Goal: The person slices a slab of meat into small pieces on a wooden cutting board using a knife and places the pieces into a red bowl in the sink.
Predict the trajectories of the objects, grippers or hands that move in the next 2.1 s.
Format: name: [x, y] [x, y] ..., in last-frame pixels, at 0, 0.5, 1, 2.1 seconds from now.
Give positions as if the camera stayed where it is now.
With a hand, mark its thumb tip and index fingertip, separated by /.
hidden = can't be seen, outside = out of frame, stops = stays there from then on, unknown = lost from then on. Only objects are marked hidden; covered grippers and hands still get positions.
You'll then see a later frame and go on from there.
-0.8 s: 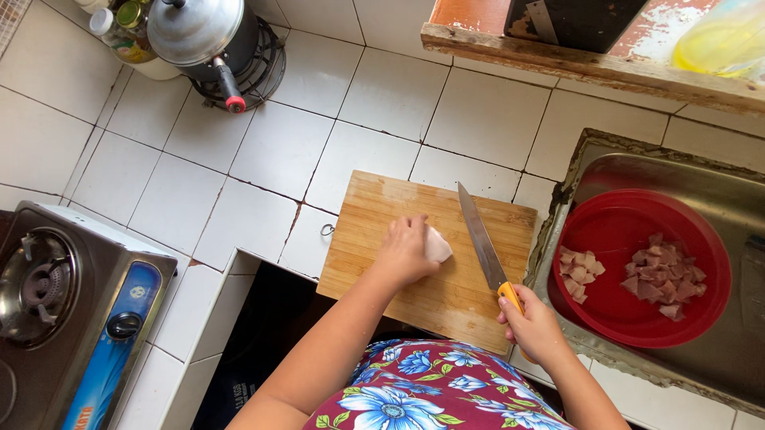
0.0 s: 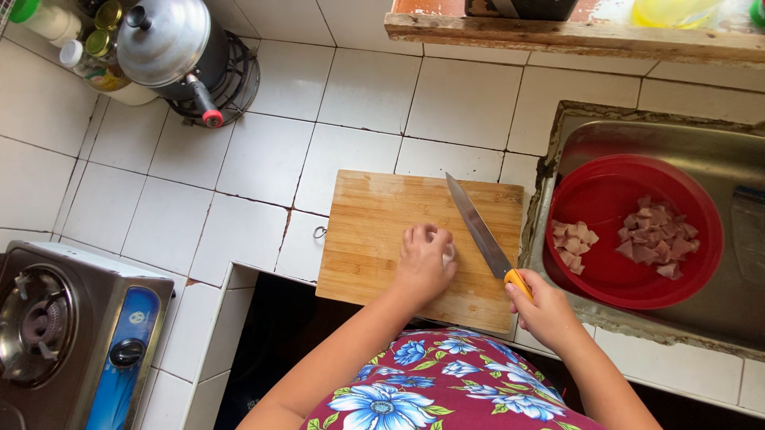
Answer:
yellow-handled knife: [489, 241] [490, 244] [484, 234] [454, 244]
left hand: [450, 265]/[449, 241] [444, 245]/[426, 227] [426, 247]/[442, 238] [434, 235]/[429, 229]
right hand: [508, 287]/[507, 279] [507, 292]/[506, 283] [506, 282]/[504, 274] [474, 292]/[482, 283]

